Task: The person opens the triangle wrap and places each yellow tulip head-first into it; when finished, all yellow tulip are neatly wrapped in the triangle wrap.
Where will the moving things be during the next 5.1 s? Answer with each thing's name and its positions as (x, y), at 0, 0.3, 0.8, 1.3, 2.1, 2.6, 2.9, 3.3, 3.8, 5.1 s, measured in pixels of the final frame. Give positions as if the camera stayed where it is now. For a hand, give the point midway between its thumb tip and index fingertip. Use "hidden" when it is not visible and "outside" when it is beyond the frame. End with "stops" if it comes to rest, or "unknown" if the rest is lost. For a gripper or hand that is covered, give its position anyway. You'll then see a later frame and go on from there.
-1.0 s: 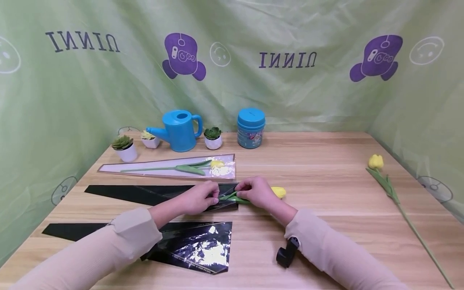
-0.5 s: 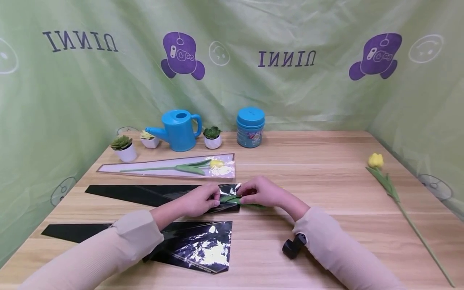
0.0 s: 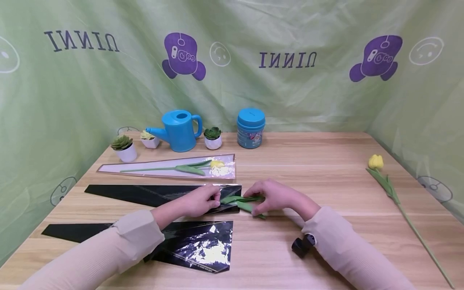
yellow tulip: (231, 200) (231, 200) (228, 200) (221, 199) (214, 199) (212, 200) (212, 200) (209, 199) (202, 198) (197, 198)
right hand: (247, 207) (249, 204) (248, 202) (238, 200) (232, 198) (245, 202) (248, 202) (244, 200) (237, 200) (233, 198)

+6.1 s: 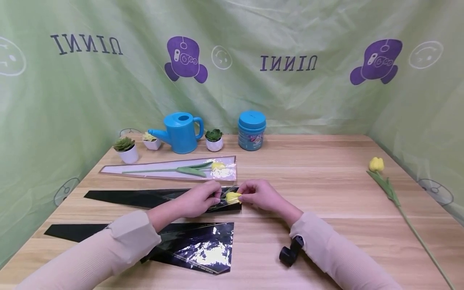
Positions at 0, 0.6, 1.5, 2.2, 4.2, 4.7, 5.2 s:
yellow tulip: (191, 198) (187, 197) (185, 195) (181, 194) stops
yellow tulip: (398, 205) (398, 205) (398, 205) (398, 205) hidden (391, 168) (364, 172)
black triangle flower wrap: (165, 243) (165, 243) (165, 243) (165, 243) (154, 229) stops
left hand: (218, 201) (221, 199) (221, 197) (221, 207) (206, 241) (207, 234) (207, 233)
right hand: (238, 198) (233, 197) (229, 194) (289, 186) unknown

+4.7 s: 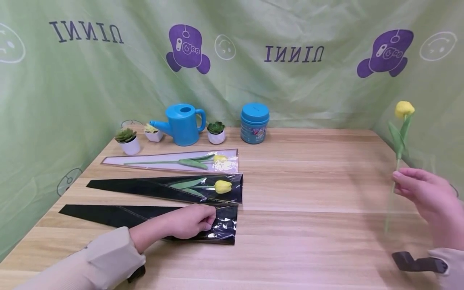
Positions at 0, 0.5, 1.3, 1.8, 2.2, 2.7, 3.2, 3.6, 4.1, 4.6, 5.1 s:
yellow tulip: (398, 164) (371, 168) (322, 185) (302, 192) (288, 196) (276, 200) (266, 203) (261, 201) stops
right hand: (397, 176) (364, 179) (312, 193) (293, 198) (279, 201) (268, 207) (256, 212) (255, 213) (260, 203) (272, 188) (270, 192)

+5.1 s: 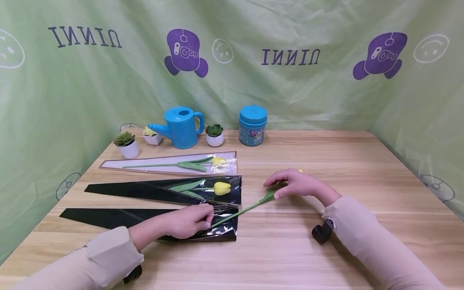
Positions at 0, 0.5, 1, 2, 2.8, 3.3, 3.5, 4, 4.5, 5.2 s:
yellow tulip: (260, 203) (261, 202) (259, 208) (246, 217) (236, 221) (233, 222) (232, 225) (233, 225) (234, 226) (233, 222)
right hand: (269, 193) (270, 198) (271, 202) (259, 212) (247, 217) (244, 217) (247, 215) (267, 223) (275, 228) (274, 220)

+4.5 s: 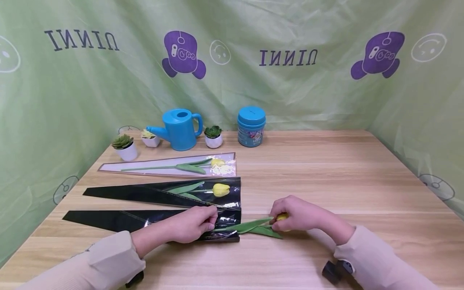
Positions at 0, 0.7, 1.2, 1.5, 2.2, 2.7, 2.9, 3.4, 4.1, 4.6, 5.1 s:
yellow tulip: (233, 228) (233, 224) (227, 225) (223, 224) (221, 224) (220, 224) (220, 224) (217, 221) (211, 223) (211, 221) (206, 221)
right hand: (275, 229) (274, 222) (267, 222) (263, 221) (260, 223) (259, 222) (261, 223) (256, 226) (243, 227) (251, 226) (248, 224)

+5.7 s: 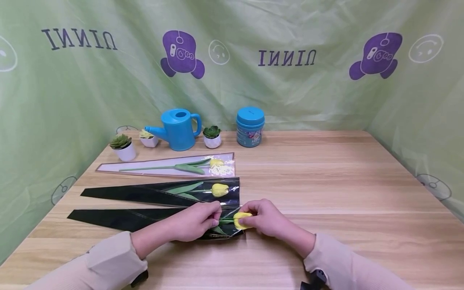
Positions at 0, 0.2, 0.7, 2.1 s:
yellow tulip: (198, 221) (193, 222) (187, 220) (174, 220)
right hand: (238, 223) (233, 222) (231, 219) (221, 218)

